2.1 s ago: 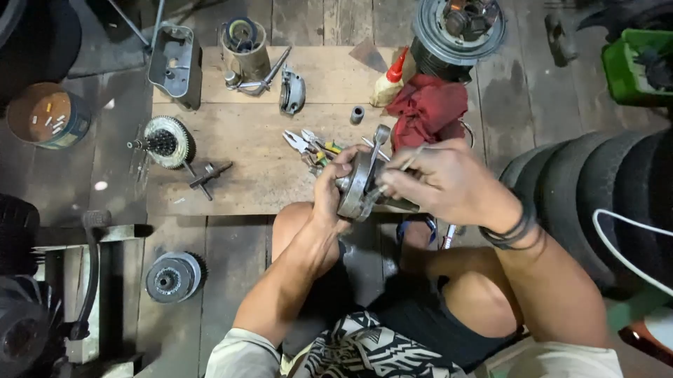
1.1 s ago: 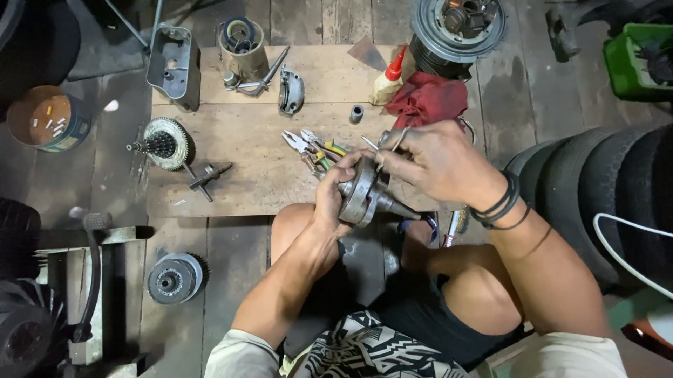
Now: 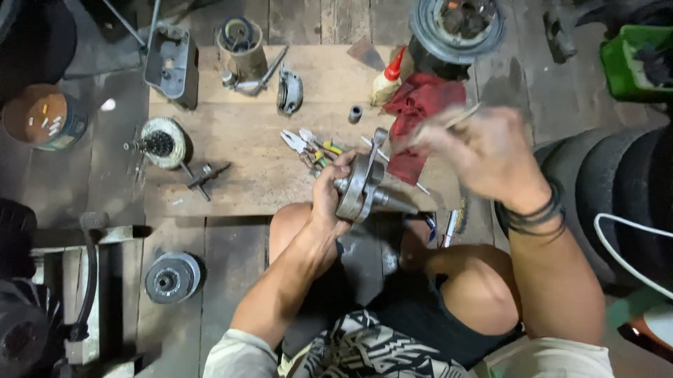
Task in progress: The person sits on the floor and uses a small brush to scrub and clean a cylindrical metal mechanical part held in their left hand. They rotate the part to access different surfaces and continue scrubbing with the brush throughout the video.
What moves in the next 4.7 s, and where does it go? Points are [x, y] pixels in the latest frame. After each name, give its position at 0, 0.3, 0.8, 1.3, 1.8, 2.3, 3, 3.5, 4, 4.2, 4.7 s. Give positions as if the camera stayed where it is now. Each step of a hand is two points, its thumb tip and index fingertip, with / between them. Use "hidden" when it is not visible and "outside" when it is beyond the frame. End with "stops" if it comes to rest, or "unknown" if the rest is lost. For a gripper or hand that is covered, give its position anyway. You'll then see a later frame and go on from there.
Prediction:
metal crankshaft with connecting rod: [360, 188] [359, 189] [360, 192] [363, 190] [356, 187] [360, 191] [341, 177] [340, 175] [337, 172] stops
small thin brush: [440, 126] [393, 179] [396, 158] [395, 148] [404, 181] [392, 158] [394, 183] [385, 207] [357, 210] [363, 209] [364, 207]
left hand: [350, 166]/[364, 144] [348, 167]/[364, 146] [352, 170]/[369, 149] [355, 166]/[370, 146] [347, 169]/[366, 155] [350, 169]/[365, 147] [327, 155]/[338, 136] [327, 160]/[333, 138] [318, 158]/[321, 138] stops
right hand: [425, 128]/[419, 141] [384, 184]/[381, 185] [382, 170]/[382, 167] [383, 158]/[385, 152] [394, 196]/[413, 201] [377, 166]/[388, 166] [371, 180]/[371, 174] [370, 210]/[366, 207] [356, 222]/[358, 224] [355, 214]/[353, 213] [353, 224]/[356, 219]

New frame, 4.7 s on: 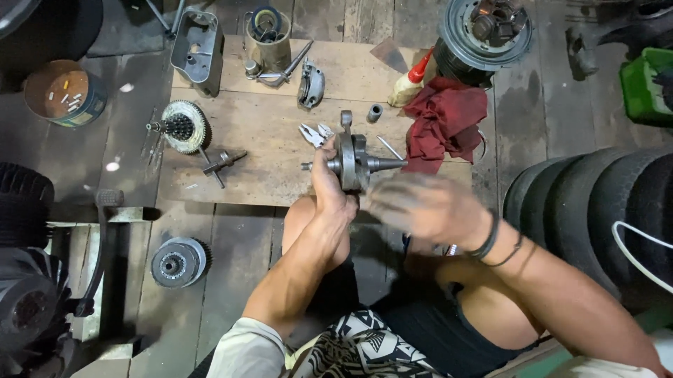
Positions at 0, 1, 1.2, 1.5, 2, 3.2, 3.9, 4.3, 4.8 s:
metal crankshaft with connecting rod: [352, 164] [357, 166] [354, 165] [354, 165] [359, 167] stops
small thin brush: [385, 201] [386, 200] [385, 194] [441, 188] [434, 166] [405, 175] [405, 173] [407, 179] [407, 166]
left hand: [337, 149]/[341, 131] [341, 147]/[345, 130] [339, 145]/[343, 129] [340, 150]/[343, 133] [348, 150]/[352, 132] [344, 149]/[348, 132] [353, 152]/[356, 134] [349, 149]/[351, 132] [349, 147]/[350, 132]
right hand: [373, 217]/[376, 213] [383, 218]/[379, 213] [385, 209]/[380, 206] [421, 195]/[413, 186] [420, 158]/[416, 160] [395, 176]/[394, 177] [402, 171]/[401, 172] [399, 179]/[400, 181] [406, 165]/[401, 166]

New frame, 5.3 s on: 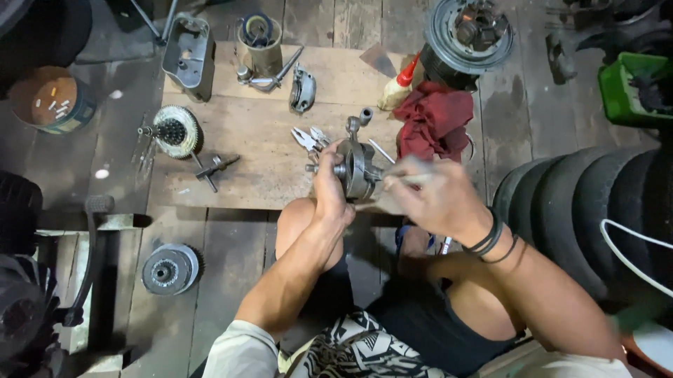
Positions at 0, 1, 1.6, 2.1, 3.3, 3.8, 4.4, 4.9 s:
small thin brush: [405, 180] [423, 143] [409, 188] [410, 170] [380, 191] [390, 188] [395, 176] [404, 200]
left hand: [343, 154]/[344, 139] [353, 158]/[359, 137] [340, 151]/[348, 140] [334, 151]/[341, 139] [326, 159]/[329, 147] [331, 159]/[333, 147] [332, 157]/[334, 141] [346, 165]/[339, 140]
right hand: [390, 181]/[389, 178] [417, 144]/[408, 137] [389, 178]/[392, 180] [401, 163]/[405, 163] [365, 185]/[381, 191] [374, 180]/[390, 186] [377, 175]/[380, 174] [392, 200]/[391, 191]

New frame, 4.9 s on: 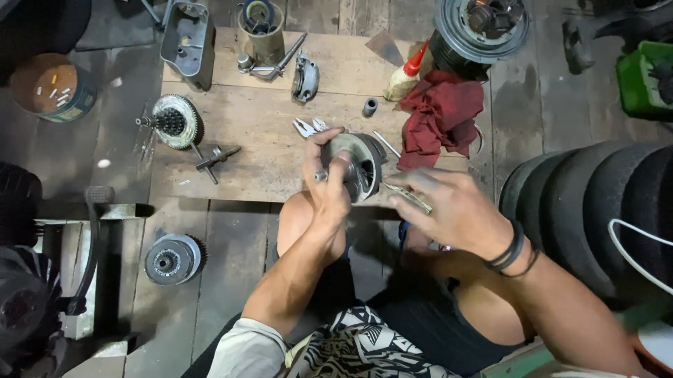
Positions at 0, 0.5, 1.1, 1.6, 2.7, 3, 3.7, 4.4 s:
small thin brush: [406, 196] [395, 186] [400, 186] [400, 187] [401, 172] [400, 173] [400, 185] [394, 187]
left hand: [347, 158]/[340, 131] [347, 156]/[333, 134] [355, 153]/[343, 132] [348, 152]/[335, 131] [348, 145]/[333, 129] [353, 147]/[336, 129] [364, 155]/[347, 133] [359, 155]/[345, 134]
right hand: [393, 197]/[393, 187] [403, 192]/[419, 203] [408, 190]/[420, 203] [407, 192]/[421, 203] [417, 183]/[406, 174] [413, 179]/[402, 171] [409, 184]/[399, 182] [399, 193]/[402, 197]

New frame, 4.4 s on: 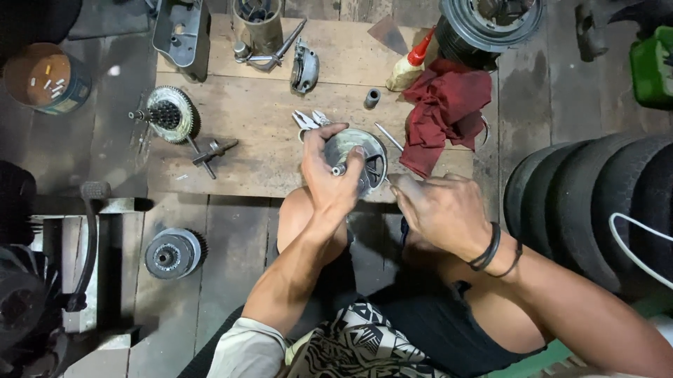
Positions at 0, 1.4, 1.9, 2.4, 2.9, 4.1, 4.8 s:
right hand: [401, 192]/[404, 195] [408, 194]/[410, 201] [412, 202]/[410, 200] [415, 194]/[406, 184] [419, 189]/[408, 176] [409, 204]/[412, 206] [414, 201]/[426, 208]

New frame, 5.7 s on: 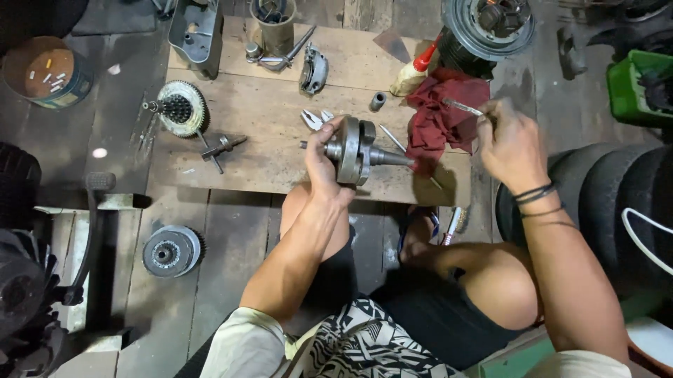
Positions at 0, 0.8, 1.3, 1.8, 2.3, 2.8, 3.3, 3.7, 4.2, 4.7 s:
metal crankshaft with connecting rod: [354, 152] [311, 125] [314, 141] [315, 154] [321, 156] [329, 158] [332, 161] [327, 162] [332, 159] [323, 158]
small thin brush: [466, 108] [443, 88] [373, 125] [369, 179] [367, 150] [385, 170] [371, 187] [387, 167] [367, 176] [368, 160]
left hand: [330, 128]/[342, 119] [282, 118]/[302, 121] [285, 133]/[306, 137] [279, 146]/[290, 131] [286, 147]/[294, 131] [298, 148]/[305, 121] [301, 158]/[306, 129] [295, 157]/[298, 129] [299, 150]/[307, 125] [289, 150]/[298, 130]
right hand: [487, 120]/[485, 113] [446, 96]/[441, 97] [384, 135]/[380, 125] [371, 184]/[383, 187] [378, 156]/[380, 157] [391, 171]/[397, 181] [371, 198]/[382, 198] [393, 176]/[401, 180] [377, 189]/[394, 196] [378, 168]/[385, 173]

